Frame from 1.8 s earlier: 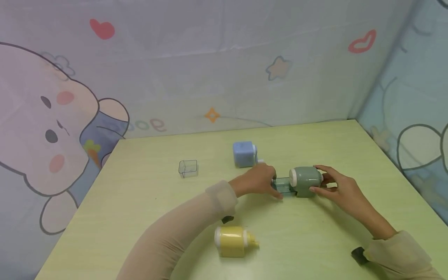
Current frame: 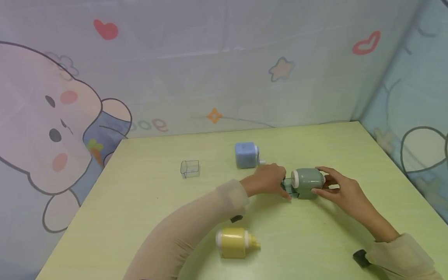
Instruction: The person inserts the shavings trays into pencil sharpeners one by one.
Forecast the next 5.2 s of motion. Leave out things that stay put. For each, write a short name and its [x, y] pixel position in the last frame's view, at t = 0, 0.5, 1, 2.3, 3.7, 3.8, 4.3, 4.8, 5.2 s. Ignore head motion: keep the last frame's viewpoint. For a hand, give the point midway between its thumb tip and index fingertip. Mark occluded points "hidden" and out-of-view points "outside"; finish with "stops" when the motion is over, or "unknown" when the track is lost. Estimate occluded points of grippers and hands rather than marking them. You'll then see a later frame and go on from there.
left hand: [286, 188] [288, 187] [289, 187] [294, 187] stops

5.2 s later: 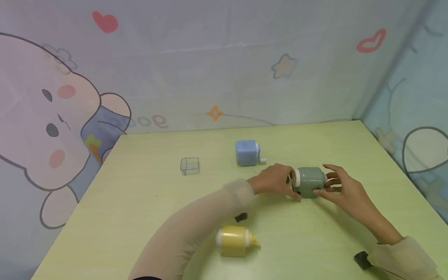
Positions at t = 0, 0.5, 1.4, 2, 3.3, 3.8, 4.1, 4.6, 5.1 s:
left hand: [297, 185] [291, 186] [275, 186] [257, 191] [225, 188] [210, 187] [202, 185] [190, 179] [189, 166]
right hand: [318, 175] [324, 181] [318, 196] [301, 205] [270, 186] [265, 177] [264, 173] [262, 165] [261, 158]

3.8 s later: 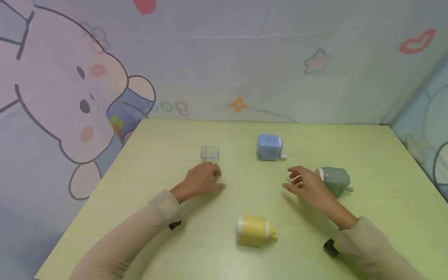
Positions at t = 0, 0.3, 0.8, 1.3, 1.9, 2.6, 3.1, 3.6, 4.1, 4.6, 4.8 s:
clear shavings tray: [210, 154] [210, 154] [210, 154] [210, 154] [210, 154] [210, 154] [211, 154] [215, 153] [219, 152] [224, 152] [226, 151]
left hand: [228, 178] [220, 176] [208, 168] [208, 156] [214, 153] [215, 151] [215, 151] [219, 151] [222, 150] [227, 151] [228, 151]
right hand: [286, 174] [285, 169] [283, 161] [282, 155] [280, 146] stops

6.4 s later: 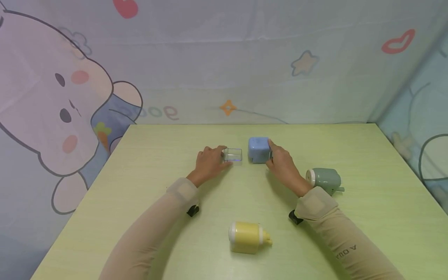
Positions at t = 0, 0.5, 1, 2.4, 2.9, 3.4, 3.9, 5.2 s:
clear shavings tray: [232, 156] [237, 155] [240, 155] [243, 154] stops
left hand: [235, 154] [238, 154] [242, 154] [245, 153] [247, 153] stops

